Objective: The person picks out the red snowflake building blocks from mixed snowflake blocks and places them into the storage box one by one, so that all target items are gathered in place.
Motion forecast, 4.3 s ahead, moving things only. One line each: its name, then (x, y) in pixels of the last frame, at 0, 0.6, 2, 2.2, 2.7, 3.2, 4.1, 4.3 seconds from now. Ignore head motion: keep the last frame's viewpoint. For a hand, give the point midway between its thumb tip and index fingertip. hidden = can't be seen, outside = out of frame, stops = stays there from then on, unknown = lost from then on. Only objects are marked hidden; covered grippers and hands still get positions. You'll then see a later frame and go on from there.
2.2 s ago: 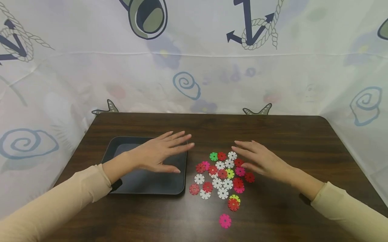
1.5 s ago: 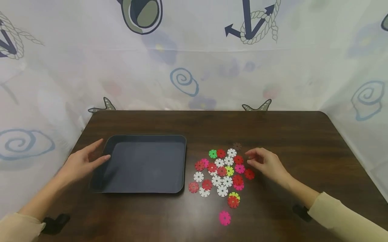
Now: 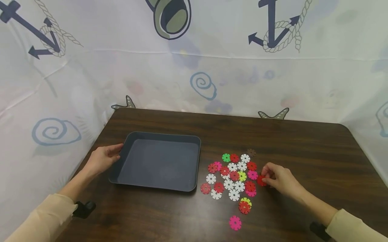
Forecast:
red snowflake block: (262, 181) (198, 148) (145, 148) stops
right hand: (256, 177) (195, 146) (141, 146) (141, 147) (141, 147) (142, 146) (143, 145) (145, 142)

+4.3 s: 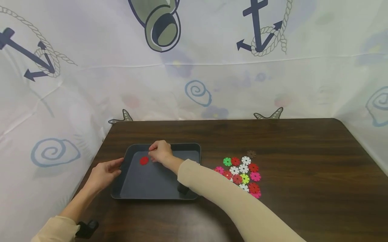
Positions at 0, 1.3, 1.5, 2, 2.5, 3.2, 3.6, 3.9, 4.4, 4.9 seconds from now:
red snowflake block: (253, 168) (253, 168) (253, 168) (253, 168) (253, 168) (254, 168) (254, 168) (254, 167) (255, 164) (233, 160)
right hand: (144, 153) (216, 144) (226, 148) (245, 156) (248, 163) (247, 166) (247, 166) (248, 166) (249, 162) (227, 158)

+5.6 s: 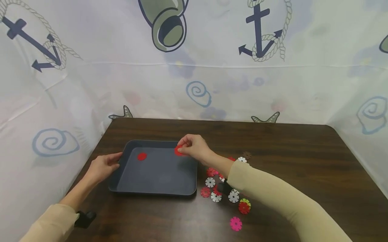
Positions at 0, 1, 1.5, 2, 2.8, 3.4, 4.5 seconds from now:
red snowflake block: (179, 151) (142, 158) (140, 163) (139, 166) stops
right hand: (174, 148) (138, 156) (134, 160) (134, 163) (133, 163) (135, 161) (148, 151)

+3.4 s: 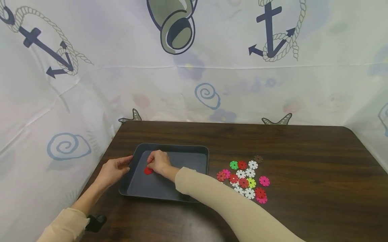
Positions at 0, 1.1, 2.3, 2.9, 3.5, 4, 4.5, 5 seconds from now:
right hand: (144, 164) (158, 154) (228, 163) (249, 172) (255, 180) (253, 185) (253, 189) (253, 190)

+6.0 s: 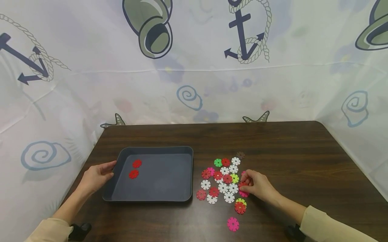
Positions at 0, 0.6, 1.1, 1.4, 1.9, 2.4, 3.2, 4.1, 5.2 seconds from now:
red snowflake block: (243, 186) (243, 184) (222, 172) (199, 168) (162, 163) (140, 161) (132, 173) (129, 183) (130, 185)
right hand: (236, 185) (235, 182) (216, 170) (192, 167) (156, 161) (135, 159) (126, 172) (123, 181) (126, 174)

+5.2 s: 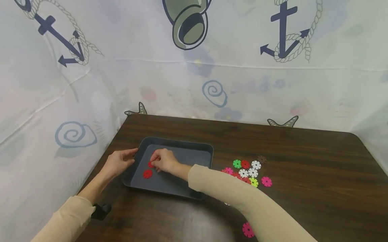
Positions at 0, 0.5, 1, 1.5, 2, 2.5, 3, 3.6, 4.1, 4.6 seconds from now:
right hand: (146, 163) (157, 151) (190, 154) (218, 165) (239, 179) (248, 192) (253, 202) (253, 207) stops

